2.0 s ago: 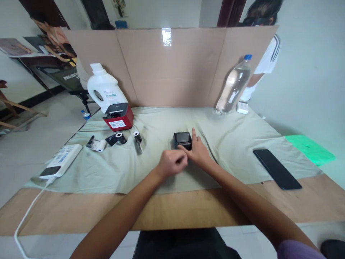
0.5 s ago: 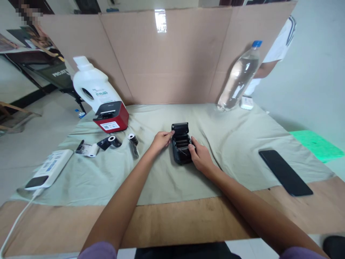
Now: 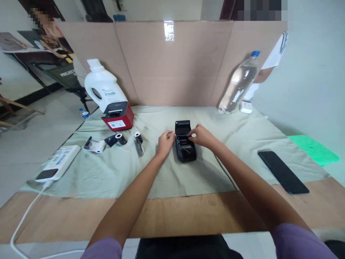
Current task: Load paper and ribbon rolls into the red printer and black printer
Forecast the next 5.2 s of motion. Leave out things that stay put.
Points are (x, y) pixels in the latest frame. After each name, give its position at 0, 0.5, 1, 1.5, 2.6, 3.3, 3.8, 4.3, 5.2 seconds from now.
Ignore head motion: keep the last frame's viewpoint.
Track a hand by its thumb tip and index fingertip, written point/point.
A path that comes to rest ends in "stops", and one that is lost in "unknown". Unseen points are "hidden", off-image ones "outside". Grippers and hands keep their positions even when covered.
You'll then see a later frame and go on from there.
black ribbon roll: (184, 139) (184, 130) (174, 132) (163, 130) (113, 151) stops
black ribbon roll: (139, 138) (139, 138) (139, 138) (139, 138) (137, 137) (180, 132) (183, 139) hidden hidden
left hand: (174, 132)/(175, 135) (172, 127)/(174, 128) (172, 132)/(173, 124) (164, 134)/(163, 134) (167, 139)/(167, 141) (178, 147)/(176, 146) (182, 149)/(184, 144) stops
right hand: (190, 139)/(186, 137) (188, 132)/(185, 128) (177, 128)/(180, 136) (164, 132)/(165, 131) (133, 135)/(138, 133) (182, 134)/(183, 130) (189, 139)/(186, 136) (188, 137)/(185, 135) (186, 141)/(184, 134)

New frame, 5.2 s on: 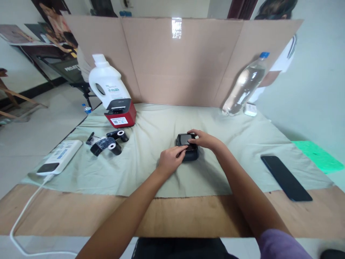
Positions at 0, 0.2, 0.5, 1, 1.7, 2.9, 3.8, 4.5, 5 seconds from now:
small black printer: (188, 147) (187, 147) (188, 147) (194, 142) (230, 122) stops
red printer with black lid: (121, 114) (121, 114) (121, 114) (121, 114) (121, 114) (154, 109) (183, 139) (183, 138) (185, 140)
left hand: (184, 151)/(188, 147) (183, 151)/(183, 142) (186, 153)/(180, 138) (194, 155)/(193, 133) (226, 130)/(224, 114) (143, 107)/(143, 105) (174, 145)/(170, 136) (172, 145)/(170, 139) (172, 145)/(170, 141)
right hand: (188, 141)/(186, 135) (188, 142)/(186, 135) (188, 143)/(188, 133) (201, 132)/(199, 128) (235, 113)/(234, 113) (149, 116)/(163, 99) (182, 153)/(195, 130) (175, 222)/(155, 226) unknown

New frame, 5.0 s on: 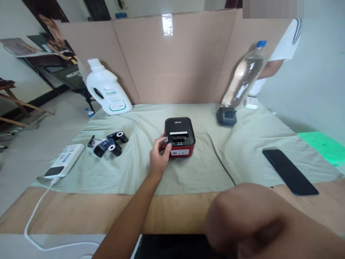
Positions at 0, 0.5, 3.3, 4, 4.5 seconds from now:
black ribbon roll: (114, 149) (114, 149) (137, 141) (160, 138) (162, 139)

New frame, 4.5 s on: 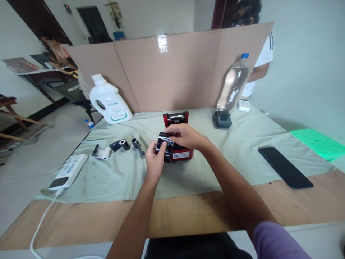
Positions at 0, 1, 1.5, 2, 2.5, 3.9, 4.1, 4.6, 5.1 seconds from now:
red printer with black lid: (180, 143) (179, 140) (180, 140) (179, 141) (180, 141) (180, 141) (181, 140) (127, 119) (124, 123)
black ribbon roll: (165, 143) (181, 144) hidden hidden hidden hidden hidden hidden hidden
left hand: (166, 142)/(163, 145) (186, 150)/(181, 147) (186, 151)/(182, 149) (169, 144)/(170, 139) (169, 145)/(168, 140) (168, 144)/(166, 136) (167, 140)/(168, 134) (113, 117)/(115, 115) (107, 118)/(108, 117)
right hand: (171, 138)/(163, 134) (187, 113)/(184, 112) (185, 133)/(184, 119) (185, 134)/(187, 119) (186, 134)/(187, 120) (190, 142)/(188, 130) (184, 155)/(189, 129) (127, 129)/(130, 107) (137, 130)/(137, 117)

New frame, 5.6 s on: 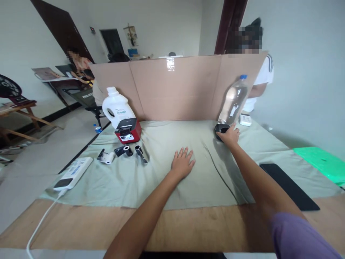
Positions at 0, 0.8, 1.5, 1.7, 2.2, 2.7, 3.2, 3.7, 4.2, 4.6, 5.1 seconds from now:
small black printer: (222, 131) (184, 149) stops
black ribbon roll: hidden hidden hidden hidden hidden hidden hidden (184, 145) (186, 143) (175, 135) (127, 155)
left hand: (195, 161)/(192, 152) (200, 177)/(204, 164) (190, 166)/(190, 170) (176, 148)/(175, 147) (179, 149)/(176, 149) (178, 148)/(177, 148) (178, 143)/(179, 142) (177, 138)/(177, 145) (183, 149)/(185, 146) (171, 136)/(171, 133) (130, 159)/(128, 159)
right hand: (217, 132)/(236, 123) (178, 154)/(195, 137) (183, 156)/(195, 138) (183, 160)/(190, 142) stops

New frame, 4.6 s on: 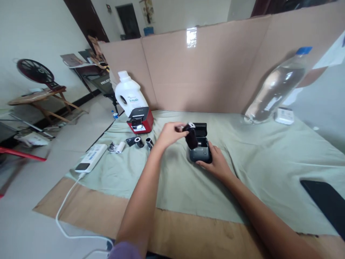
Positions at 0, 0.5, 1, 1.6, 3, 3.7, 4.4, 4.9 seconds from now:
black ribbon roll: (190, 132) (138, 148) stops
black ribbon roll: (149, 143) (149, 143) (149, 143) (188, 140) (198, 141) hidden hidden hidden
left hand: (186, 133)/(185, 128) (141, 152)/(139, 151) (142, 144)/(144, 136) (190, 139)/(194, 134) (202, 157)/(206, 154) (202, 158)/(206, 158) (201, 157)/(203, 154) (188, 147)/(194, 143)
right hand: (197, 161)/(206, 140) (198, 161)/(206, 140) (197, 160)/(206, 140) (197, 161)/(206, 140) (204, 131)/(204, 125) (203, 144)/(199, 133) stops

